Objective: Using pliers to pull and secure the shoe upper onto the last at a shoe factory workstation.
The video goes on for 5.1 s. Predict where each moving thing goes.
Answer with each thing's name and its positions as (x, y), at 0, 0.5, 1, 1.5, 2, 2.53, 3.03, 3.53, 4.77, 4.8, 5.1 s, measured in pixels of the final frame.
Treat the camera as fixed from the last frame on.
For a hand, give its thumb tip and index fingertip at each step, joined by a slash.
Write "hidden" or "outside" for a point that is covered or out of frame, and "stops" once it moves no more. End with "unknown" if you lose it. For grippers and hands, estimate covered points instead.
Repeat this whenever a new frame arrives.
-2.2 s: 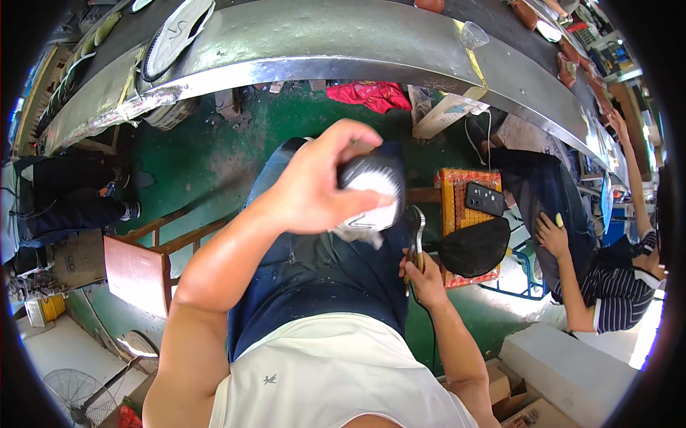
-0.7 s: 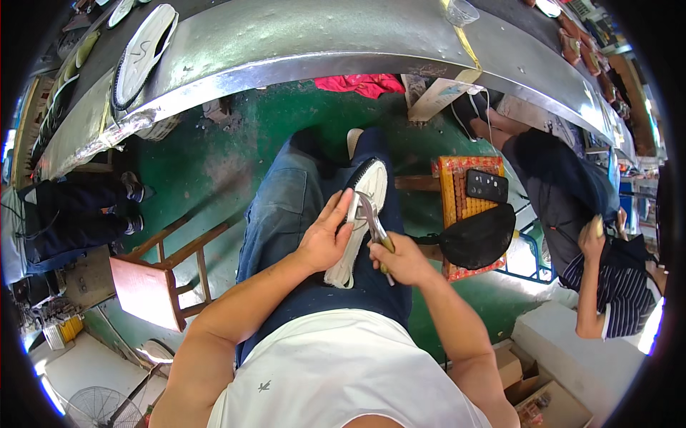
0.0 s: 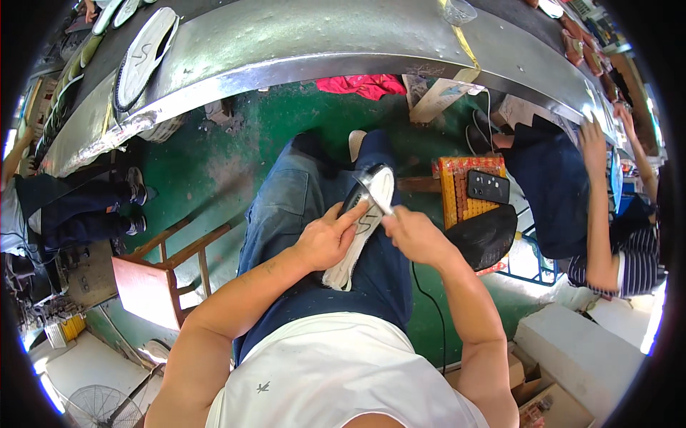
metal lasting pliers: (377, 201) (371, 205) (358, 268) (356, 269) (379, 251) (390, 221) (397, 193) (388, 211) (367, 204) (369, 206) (377, 206)
black shoe on last, marked 5: (358, 227) (358, 228) (356, 227) (351, 226) (366, 226) outside outside stops
black shoe on last, marked 5: (145, 58) (145, 58) (145, 58) (145, 58) (145, 58) (145, 58) (145, 58) (162, 44) (330, 223) (329, 223) (339, 222)
left hand: (351, 228)/(362, 201) (351, 232)/(334, 195) (357, 230)/(347, 198) (353, 229)/(343, 198) (351, 267)/(335, 222) outside outside (176, 28)/outside (326, 186)/(326, 154) (329, 185)/(327, 154) (345, 179)/(348, 155)
right hand: (389, 217)/(395, 224) (377, 229)/(388, 233) (373, 287)/(383, 274) (370, 286)/(380, 273) (382, 272)/(388, 273) (392, 232)/(389, 242) (400, 205)/(392, 215) (391, 223)/(383, 234) (364, 238)/(363, 239) (365, 234)/(363, 237) (380, 224)/(376, 227)

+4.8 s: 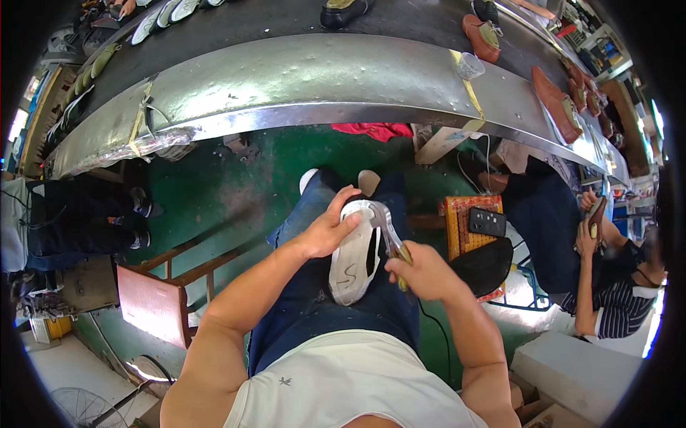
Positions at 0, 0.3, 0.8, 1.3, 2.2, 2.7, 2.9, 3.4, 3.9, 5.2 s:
metal lasting pliers: (392, 238) (398, 238) (408, 235) (406, 229) (390, 232) (420, 216) (432, 297) (416, 268) (404, 244) (380, 270)
black shoe on last, marked 5: (355, 251) (362, 251) (365, 250) (371, 249) (362, 251) (377, 263) (374, 298) (369, 301) (368, 254) (375, 246)
left hand: (357, 218)/(356, 190) (371, 213)/(372, 192) (372, 206)/(376, 194) (377, 222)/(378, 190) (374, 209)/(378, 193) (371, 274)/(385, 243) (366, 322)/(380, 303) (372, 321)/(374, 292) (349, 254)/(368, 237) (351, 244)/(353, 230)
right hand: (389, 261)/(385, 264) (401, 253)/(396, 256) (410, 260)/(405, 257) (405, 250)/(401, 251) (394, 254)/(397, 247) (403, 247)/(406, 232) (388, 298)/(408, 278) (388, 286)/(388, 263) (388, 264)/(394, 252) (391, 291)/(393, 269)

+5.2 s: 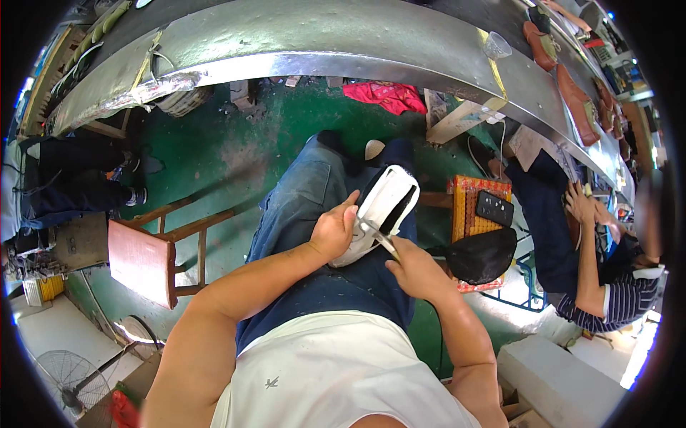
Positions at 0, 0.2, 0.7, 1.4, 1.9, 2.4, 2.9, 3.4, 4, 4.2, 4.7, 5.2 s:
metal lasting pliers: (381, 239) (390, 215) (399, 200) (387, 226) (427, 247) (391, 239) (394, 239) (399, 238) (397, 205) (395, 211) (372, 253) (414, 243)
black shoe on last, marked 5: (377, 214) (375, 214) (378, 217) (382, 215) (382, 215) (371, 228) (372, 228) (375, 225) (375, 226) (373, 228) (376, 226) (386, 110)
left hand: (352, 208)/(356, 194) (358, 213)/(360, 189) (370, 225)/(382, 197) (352, 256)/(351, 200) (412, 171)/(398, 162) (353, 216)/(352, 204) (370, 232)/(363, 195) (370, 230)/(383, 200) (373, 232)/(364, 195) (367, 244)/(355, 202) (355, 260)/(354, 211) (336, 108)/(387, 120)
right hand: (391, 263)/(395, 240) (400, 240)/(406, 224) (406, 211)/(410, 213) (392, 245)/(393, 252) (415, 264)/(414, 253) (405, 260)/(408, 241) (397, 260)/(402, 250) (394, 256)/(390, 256) (404, 224)/(409, 234) (402, 231)/(407, 239) (380, 266)/(390, 265) (413, 249)/(404, 257)

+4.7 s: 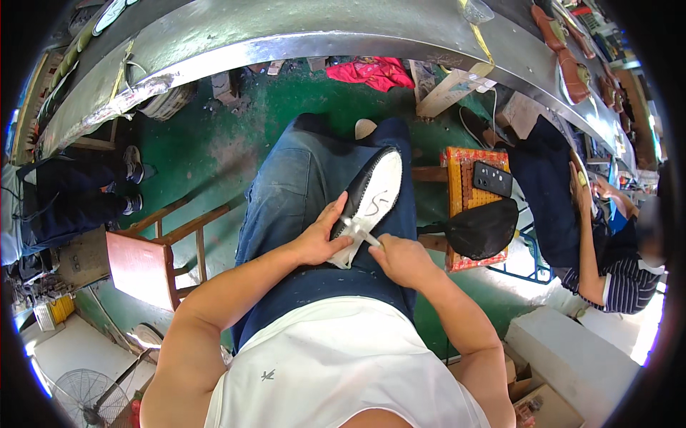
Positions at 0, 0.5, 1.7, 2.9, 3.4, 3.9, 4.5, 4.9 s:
metal lasting pliers: (364, 234) (408, 221) (512, 49) outside hidden (342, 65) (347, 186) (383, 164)
black shoe on last, marked 5: (367, 207) (355, 82) outside outside stops
black shoe on last, white insole: hidden outside outside (187, 12) (172, 32) stops
black shoe on last, marked 2: hidden outside outside outside outside (287, 28) (291, 146) (275, 155)
left hand: (349, 243)/(342, 193) (303, 88)/(361, 95) outside (146, 30)/(138, 29) outside (304, 101)/(221, 49) (304, 189)/(255, 111) (261, 138)/(232, 91)
right hand: (374, 247)/(385, 245) (407, 227)/(400, 235) (511, 65)/(524, 62) outside outside (358, 118)/(366, 78) (361, 220)/(369, 189) (376, 200)/(375, 193)

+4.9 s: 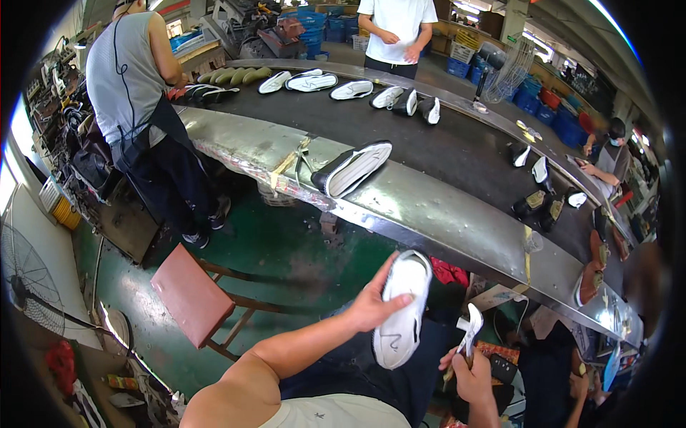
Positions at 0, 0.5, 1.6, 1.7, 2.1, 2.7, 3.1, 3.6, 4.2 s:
metal lasting pliers: (467, 337) (440, 333) (438, 354) (437, 353) (425, 369) (418, 346) (426, 349) (400, 405) (400, 405)
black shoe on last, marked 2: (402, 309) (397, 349) (424, 348) (424, 349) (423, 349) (412, 339) (414, 340) (430, 366) (424, 371)
left hand: (411, 299)/(398, 257) (394, 355)/(414, 312) (435, 338)/(440, 307) (429, 339)/(438, 309) (425, 331)/(431, 310) (414, 322)/(419, 307) (415, 322)/(422, 302) (408, 386)/(430, 342) (418, 351)/(422, 332)
right hand: (452, 355)/(449, 352) (408, 360)/(421, 337) (408, 371)/(432, 354) (416, 367)/(427, 356) (428, 383)/(426, 376) (422, 356)/(423, 354) (429, 366)/(434, 351) (433, 364)/(418, 362) (431, 370)/(416, 368)

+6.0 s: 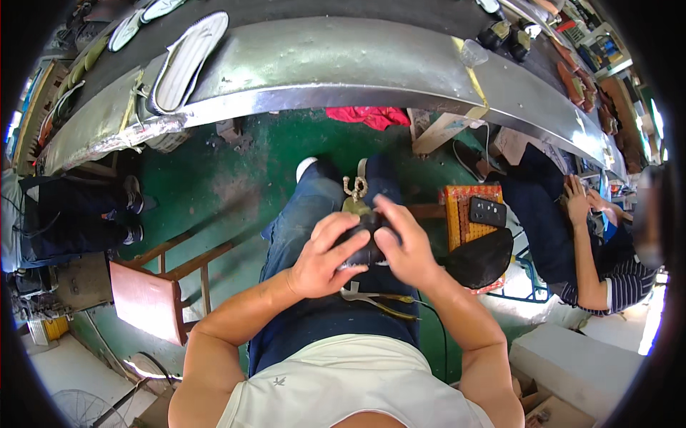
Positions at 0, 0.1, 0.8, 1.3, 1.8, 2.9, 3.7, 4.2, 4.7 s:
metal lasting pliers: (375, 300) (375, 300) (375, 300) (388, 299) (389, 268) (400, 233) (381, 248) (420, 260) (389, 253)
black shoe on last, marked 2: (361, 230) (356, 241) (360, 227) (364, 239) (366, 249) (364, 241) (367, 243) (366, 239) (367, 245)
left hand: (359, 263)/(365, 230) (357, 277)/(363, 250) (357, 254)/(349, 206) (372, 229)/(364, 211) (347, 271)/(356, 234) (358, 249)/(364, 219) (346, 286)/(341, 233) (394, 213)/(381, 193) (355, 225)/(352, 225)
right hand: (375, 239)/(377, 204) (367, 249)/(370, 228) (375, 199)/(374, 198) (398, 318)/(405, 298) (402, 292)/(401, 279) (399, 250)/(403, 250) (388, 268)/(390, 269) (411, 274)/(408, 271) (393, 273)/(400, 268)

